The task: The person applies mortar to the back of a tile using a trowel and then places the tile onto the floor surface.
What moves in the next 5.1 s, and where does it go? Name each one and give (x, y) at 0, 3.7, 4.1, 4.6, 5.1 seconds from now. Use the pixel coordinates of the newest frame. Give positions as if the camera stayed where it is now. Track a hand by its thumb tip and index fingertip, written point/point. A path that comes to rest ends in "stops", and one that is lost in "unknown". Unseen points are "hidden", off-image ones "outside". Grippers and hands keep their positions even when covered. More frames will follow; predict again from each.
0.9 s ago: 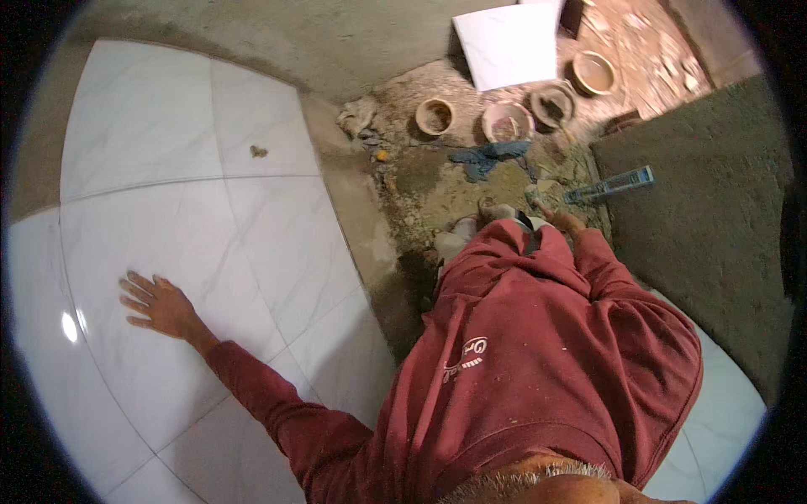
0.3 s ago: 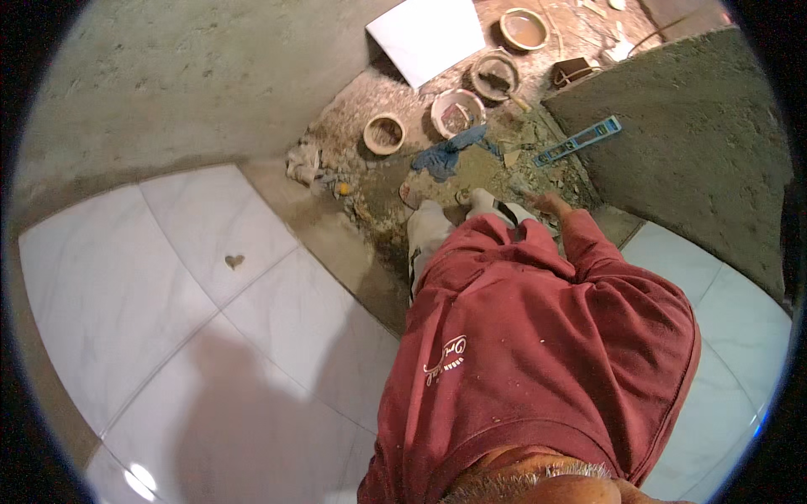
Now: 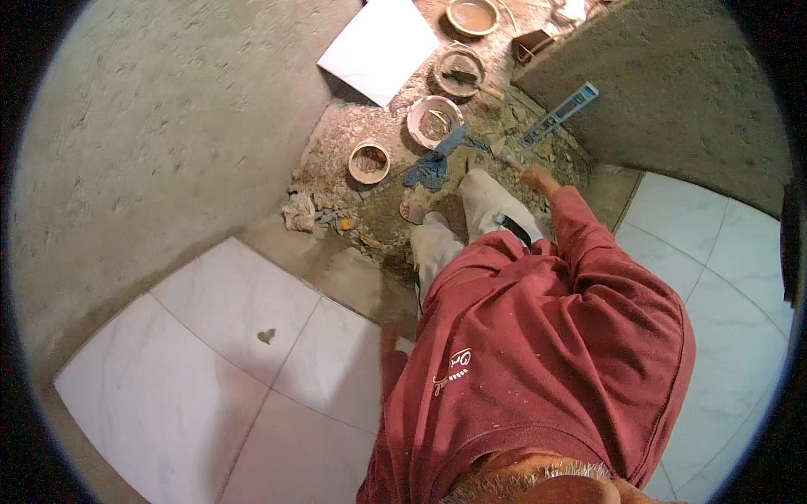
clear plastic cup: (507, 151) outside outside (274, 57) (128, 264)
right hand: (517, 171)/(519, 170) outside outside (298, 32)/(295, 34) (155, 236)/(133, 238)

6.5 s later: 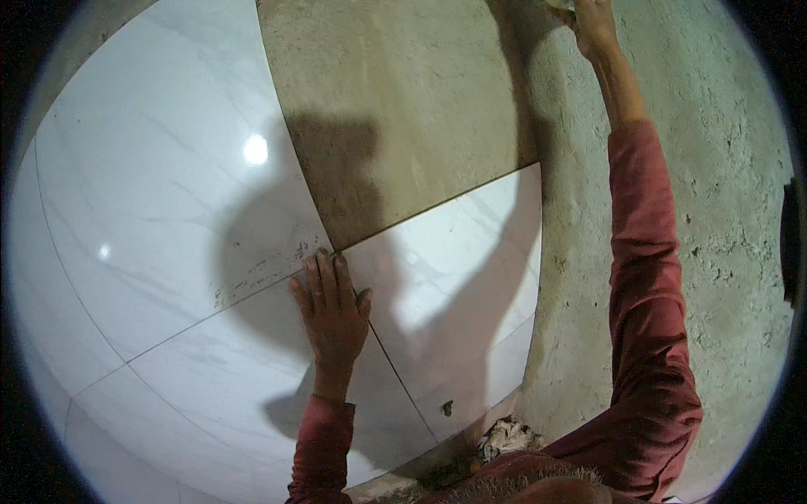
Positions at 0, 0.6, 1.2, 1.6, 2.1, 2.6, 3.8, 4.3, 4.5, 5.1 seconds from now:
clear plastic cup: (560, 5) hidden hidden hidden hidden hidden hidden (663, 277) (660, 368) (618, 497)
left hand: (368, 295)/(338, 260) (374, 296)/(340, 267) (373, 292)/(343, 267) (374, 291)/(342, 263) (377, 295)/(348, 265) (371, 285)/(348, 252) (371, 289)/(358, 256) (502, 323)/(506, 303) (492, 415)/(492, 410) outside
right hand: outside outside outside outside outside outside (567, 7)/(555, 2) (689, 292)/(661, 271) (679, 376)/(658, 361) (627, 500)/(626, 483)

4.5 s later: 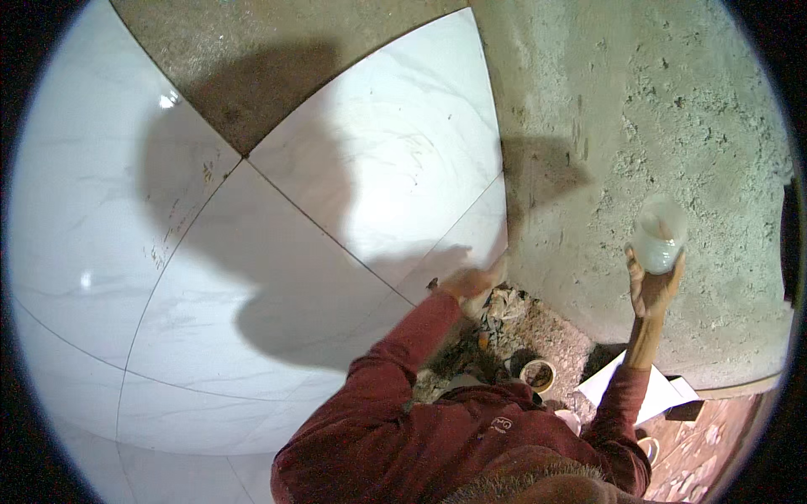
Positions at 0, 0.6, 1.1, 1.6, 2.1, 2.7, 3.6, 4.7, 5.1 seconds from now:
large white marble-look tile with reddish back: (643, 391) (643, 391) (643, 391) (643, 391) (643, 391) (643, 391) (632, 394) (591, 439) (580, 431)
clear plastic cup: (659, 236) (628, 379) (584, 440) (582, 502) (608, 499) (642, 478) hidden hidden hidden
left hand: (491, 283)/(491, 278) (405, 414)/(404, 412) (384, 414)/(383, 415) (407, 378)/(410, 379) (467, 452)/(461, 441) (455, 498)/(459, 485) outside/(474, 494) (580, 435)/(579, 435) (550, 438)/(548, 437)
right hand: (682, 249)/(657, 227) (637, 385)/(635, 363) (587, 449)/(589, 426) outside/(587, 495) outside/(610, 495) (643, 486)/(642, 478) (647, 400)/(650, 397) (618, 471)/(618, 472) (607, 472)/(606, 470)

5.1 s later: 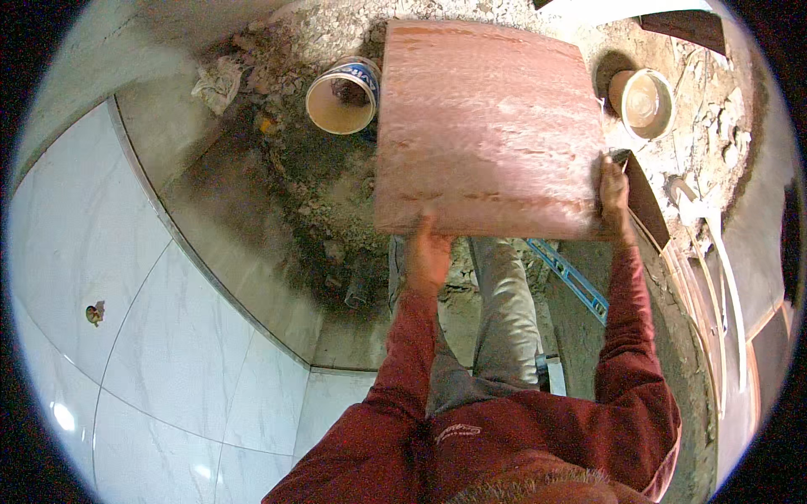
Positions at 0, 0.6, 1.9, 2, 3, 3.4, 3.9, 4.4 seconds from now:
large white marble-look tile with reddish back: (489, 129) (401, 137) (394, 97) (396, 98) (382, 87) (386, 80) stops
trowel with wooden handle: (559, 149) (559, 149) (559, 149) (559, 149) (559, 149) (559, 149) (557, 151) (582, 139)
wide white plastic bucket: (465, 130) (465, 130) (465, 130) (465, 130) (496, 138) (495, 123) (492, 138) (492, 138)
left hand: (427, 210)/(431, 195) (316, 212)/(332, 197) (345, 199)/(356, 193) (352, 198)/(361, 195) (361, 193)/(368, 172) (355, 181)/(360, 156) stops
right hand: (606, 163)/(600, 158) (500, 178)/(496, 188) (515, 281)/(505, 277) (514, 279)/(507, 273) (496, 156)/(491, 152) (500, 119)/(496, 115) (559, 166)/(569, 161) (598, 147)/(602, 144)

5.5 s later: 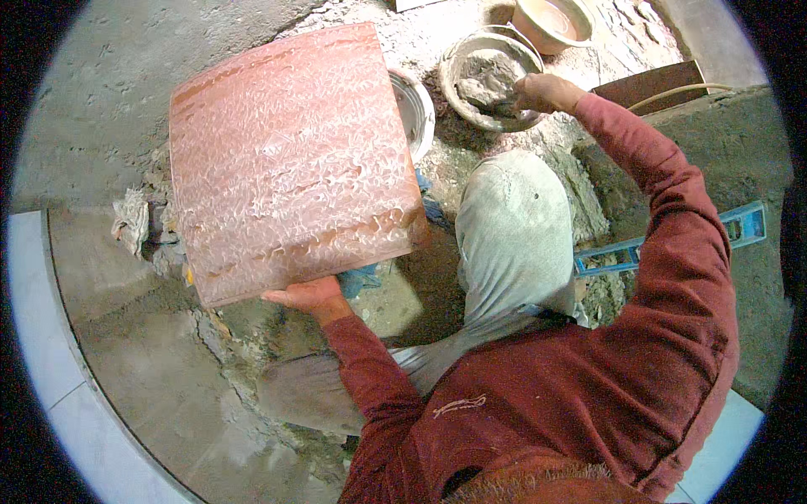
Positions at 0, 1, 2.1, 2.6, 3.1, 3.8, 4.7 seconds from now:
large white marble-look tile with reddish back: (295, 166) (290, 167) hidden (270, 180) (271, 180) (272, 180) (290, 174)
trowel with wooden handle: (502, 96) (507, 98) (209, 54) (238, 93) (223, 95) (237, 141) (518, 42)
right hand: (520, 107)/(525, 98) (531, 103)/(529, 113) (233, 74)/(237, 61) (269, 87)/(266, 89) (243, 81)/(251, 74) (249, 129)/(257, 120) (546, 43)/(550, 38)

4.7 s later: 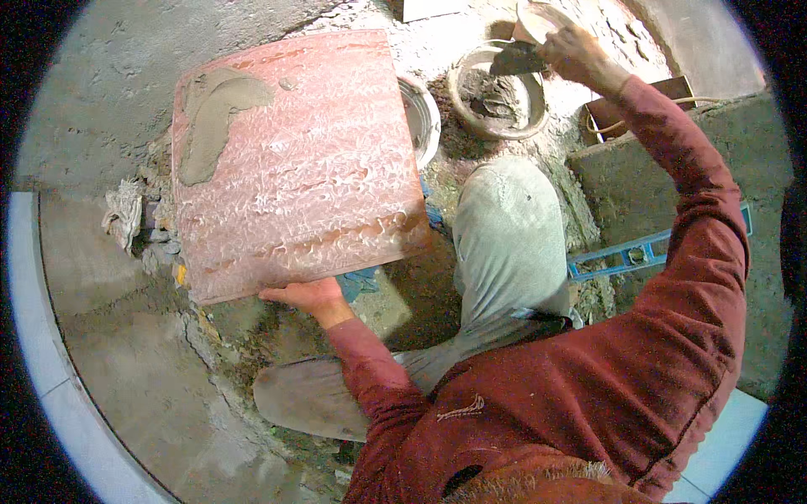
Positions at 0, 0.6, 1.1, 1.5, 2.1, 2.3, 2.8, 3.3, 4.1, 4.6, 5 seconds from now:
trowel with wooden handle: (520, 58) (498, 112) (498, 56) (338, 47) (384, 41) (369, 93) (324, 85) (319, 116) (508, 59) (499, 106) (513, 95)
left hand: (257, 295)/(266, 249) (261, 299)/(270, 249) (261, 294)/(268, 244) (290, 281)/(296, 244) (294, 280)/(303, 242) stops
right hand: (546, 61)/(550, 56) (513, 129)/(508, 127) (529, 81)/(525, 82) (385, 71)/(384, 57) (415, 49)/(417, 55) (405, 98)/(402, 98) (361, 84)/(362, 85) (370, 101)/(366, 105) (528, 60)/(528, 52) (514, 118)/(525, 126) (537, 99)/(539, 111)

